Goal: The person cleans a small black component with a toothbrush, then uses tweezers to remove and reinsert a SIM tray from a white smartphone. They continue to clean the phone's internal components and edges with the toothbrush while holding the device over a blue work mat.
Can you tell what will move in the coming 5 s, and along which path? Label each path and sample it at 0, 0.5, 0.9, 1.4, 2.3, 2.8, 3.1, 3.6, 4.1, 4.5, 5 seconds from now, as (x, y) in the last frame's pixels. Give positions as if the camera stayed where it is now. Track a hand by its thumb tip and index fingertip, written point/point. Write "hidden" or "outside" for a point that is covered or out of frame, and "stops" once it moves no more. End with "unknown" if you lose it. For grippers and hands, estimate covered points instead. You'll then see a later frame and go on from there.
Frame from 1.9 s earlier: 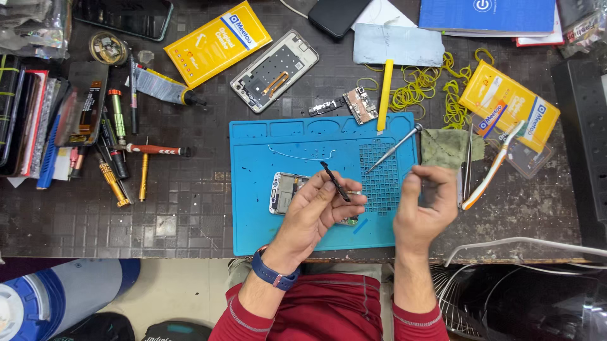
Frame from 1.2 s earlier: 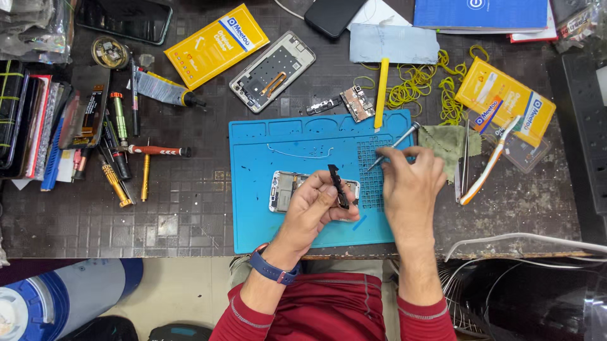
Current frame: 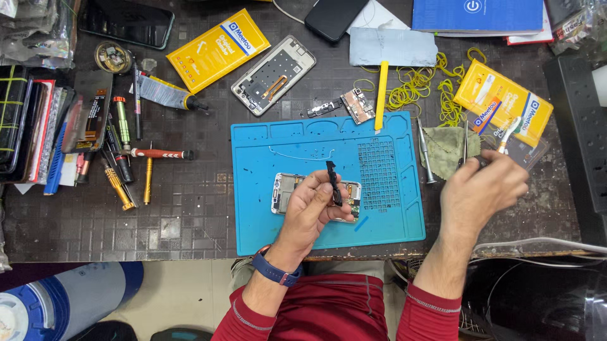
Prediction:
small black speaker module: (335, 183) (335, 181) (332, 181) (327, 175) (322, 180) stops
white and orange toothbrush: (499, 154) (501, 159) (454, 180) (354, 227) (353, 228) (357, 231) (352, 225) (356, 223) (356, 224) (353, 221) (352, 221)
left hand: (327, 186)/(339, 179) (327, 183)/(335, 165) (326, 184)/(332, 166) (324, 184)/(329, 165) (322, 188)/(326, 175) (317, 185)/(322, 172) (319, 185)/(320, 172) (322, 187)/(321, 176) (320, 186)/(316, 174) (322, 187)/(319, 176) (319, 186)/(315, 172)
right hand: (474, 167)/(487, 161) (496, 176)/(507, 172) (447, 217)/(463, 190) (366, 262)/(362, 228) (366, 266)/(361, 230) (371, 268)/(365, 233) (366, 264)/(360, 227) (370, 260)/(365, 225) (370, 262)/(365, 227) (368, 258)/(360, 223) (366, 260)/(359, 225)

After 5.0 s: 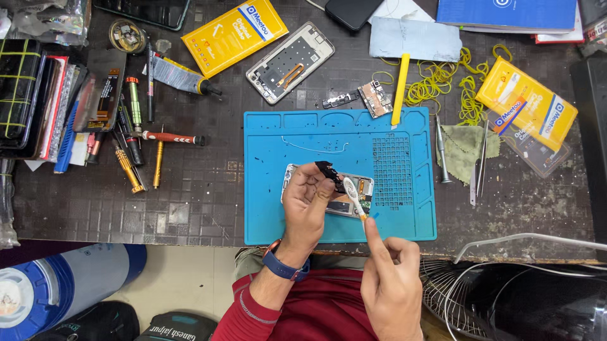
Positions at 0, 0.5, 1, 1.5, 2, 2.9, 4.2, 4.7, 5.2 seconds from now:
small black speaker module: (331, 176) (329, 176) (327, 176) (319, 175) (324, 178) (384, 211) (400, 202) (418, 149) (418, 149)
white and orange toothbrush: (364, 219) (363, 220) (362, 220) (393, 211) (493, 158) (516, 172) stops
left hand: (331, 181)/(327, 168) (329, 182)/(328, 168) (327, 183)/(326, 169) (316, 179)/(319, 164) (321, 184)/(319, 173) (370, 219)/(382, 214) (371, 206)/(373, 199) (375, 207)/(374, 201) (371, 213)/(373, 206)
right hand: (374, 259)/(370, 223) (375, 260)/(369, 224) (376, 260)/(369, 225) (400, 246)/(405, 215) (473, 199)/(489, 185) (430, 220)/(400, 197) (420, 196)/(418, 202) (425, 194)/(439, 175) (420, 201)/(424, 186)

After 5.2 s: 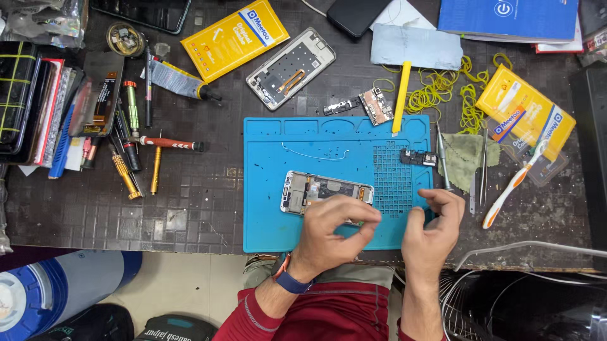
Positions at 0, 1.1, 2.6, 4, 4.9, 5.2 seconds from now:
opened white smartphone: (327, 197) (327, 197) (333, 208) (339, 213) (349, 210) (349, 211)
left hand: (371, 223)/(374, 217) (321, 200)/(314, 195) (270, 187)/(264, 187) (285, 190)/(278, 187) (318, 214)/(316, 183) (325, 213)/(323, 196)
right hand: (419, 210)/(424, 195) (406, 212)/(412, 199) (347, 241)/(372, 199) (363, 240)/(371, 198) (389, 231)/(384, 189) (386, 226)/(377, 201)

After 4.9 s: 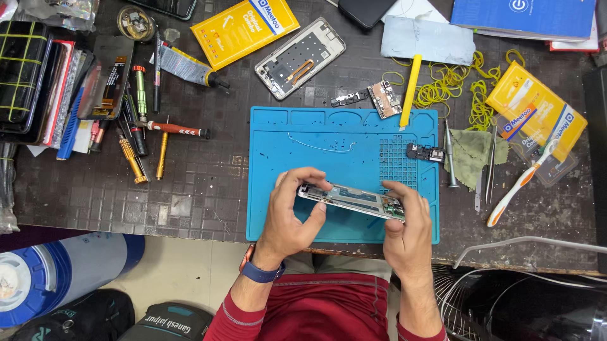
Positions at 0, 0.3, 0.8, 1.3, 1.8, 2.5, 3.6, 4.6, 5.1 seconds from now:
metal tweezers: (490, 165) (490, 165) (486, 167) (487, 165) (525, 198) (397, 213) (396, 209) stops
left hand: (320, 206)/(320, 174) (328, 205)/(326, 188) (330, 210)/(327, 200) (334, 213)/(331, 197) (333, 214)/(333, 200) (335, 212)/(329, 202) stops
right hand: (391, 223)/(387, 183) (389, 218)/(380, 196) (469, 186)/(485, 180) (487, 182)/(494, 176) (512, 196)/(505, 192) (369, 210)/(387, 205) (366, 207)/(371, 202) stops

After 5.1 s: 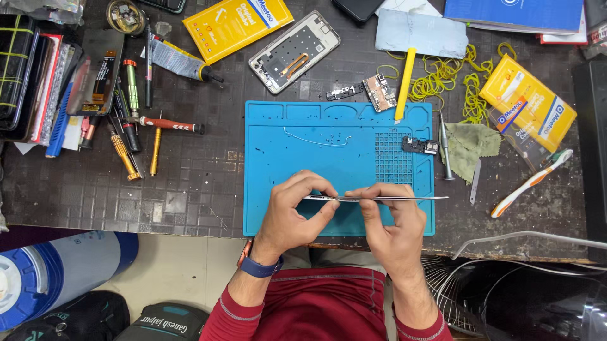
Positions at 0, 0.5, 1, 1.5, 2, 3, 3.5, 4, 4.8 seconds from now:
opened white smartphone: (354, 199) (354, 199) (354, 199) (354, 199) (354, 202) (348, 210) (347, 208) (348, 204) (356, 197)
metal tweezers: (393, 198) (392, 198) (392, 197) (393, 198) (486, 205) (380, 219) (379, 222) (379, 220) (411, 202)
left hand: (333, 204)/(331, 195) (334, 204)/(330, 195) (334, 204)/(331, 195) (334, 205)/(330, 195) (335, 207)/(331, 198) (274, 188)/(263, 177) (276, 187)/(268, 182) (212, 190)/(229, 196) (275, 217)/(261, 193)
right hand: (362, 198)/(371, 193) (362, 197)/(369, 191) (363, 198)/(371, 192) (363, 198)/(370, 192) (447, 203)/(435, 206) (368, 220)/(372, 208) (368, 224)/(372, 210) (367, 221)/(373, 209) (389, 216)/(380, 206)

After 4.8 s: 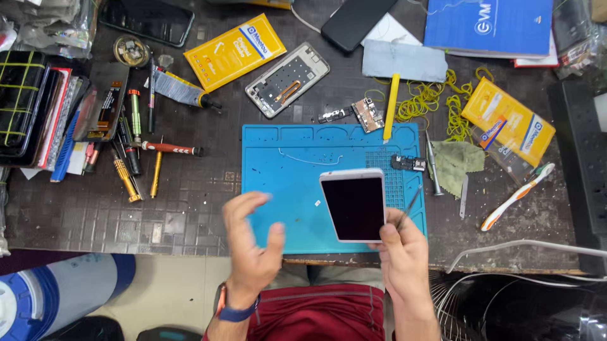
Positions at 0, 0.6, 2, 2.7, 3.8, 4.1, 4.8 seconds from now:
opened white smartphone: (355, 206) (336, 197) (331, 195) (242, 194) (287, 192) stops
metal tweezers: (408, 210) (370, 197) (361, 211) (364, 212) (384, 228) (373, 230) (368, 234)
left hand: (276, 224)/(263, 201) (311, 189)/(316, 179) (314, 190)/(311, 173) (239, 172)/(258, 157) (251, 163)/(303, 155) (253, 164)/(304, 155) (257, 165)/(307, 159)
right hand: (387, 224)/(378, 214) (363, 208)/(351, 204) (346, 225)/(368, 182) (361, 224)/(349, 212) (368, 231)/(371, 219) (355, 233)/(364, 224) (347, 230)/(358, 224)

